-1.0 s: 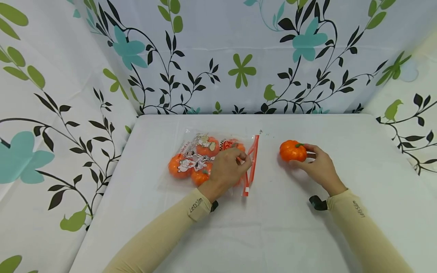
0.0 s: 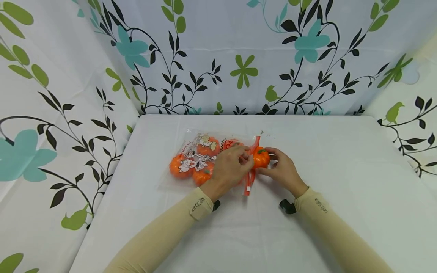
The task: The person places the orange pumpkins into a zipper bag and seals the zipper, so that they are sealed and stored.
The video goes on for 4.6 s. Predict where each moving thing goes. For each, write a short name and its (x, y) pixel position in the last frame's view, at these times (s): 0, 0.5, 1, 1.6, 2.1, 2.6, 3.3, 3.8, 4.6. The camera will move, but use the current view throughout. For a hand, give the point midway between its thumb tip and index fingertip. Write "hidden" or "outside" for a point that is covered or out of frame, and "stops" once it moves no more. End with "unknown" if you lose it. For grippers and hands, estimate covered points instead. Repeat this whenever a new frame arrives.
small orange pumpkin: (259, 158) (252, 156) (250, 154) (246, 152) (244, 150) (237, 150) stops
left hand: (246, 159) (247, 160) (247, 159) (248, 160) (249, 164) (248, 161) (252, 160) (250, 168) (250, 200)
right hand: (256, 158) (252, 156) (255, 156) (252, 159) (249, 159) (251, 157) (266, 160) (264, 175) (254, 197)

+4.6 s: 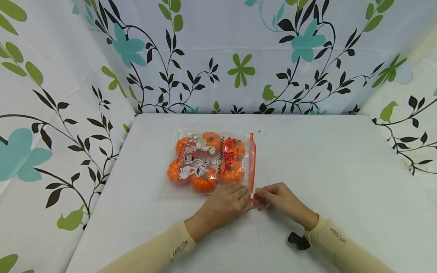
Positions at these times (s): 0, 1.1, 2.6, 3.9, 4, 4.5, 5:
clear printed zipper bag with red seal: (208, 161) (209, 161) (209, 163) (210, 166) (209, 166) (211, 166) (213, 168)
small orange pumpkin: (235, 149) (235, 149) (236, 152) (238, 152) (237, 152) (239, 152) (243, 154)
left hand: (248, 199) (242, 197) (244, 199) (247, 203) (248, 203) (250, 204) (250, 209)
right hand: (251, 195) (248, 200) (249, 188) (249, 161) (249, 160) (250, 154) (253, 149)

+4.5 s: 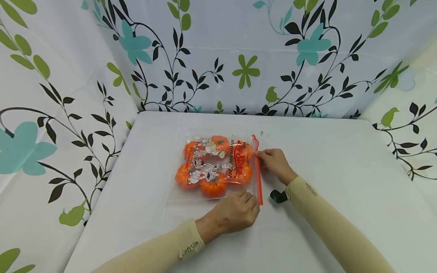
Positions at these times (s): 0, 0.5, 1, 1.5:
left hand: (254, 205) (254, 209) (255, 214) (254, 209)
right hand: (253, 155) (256, 150) (257, 145) (259, 141)

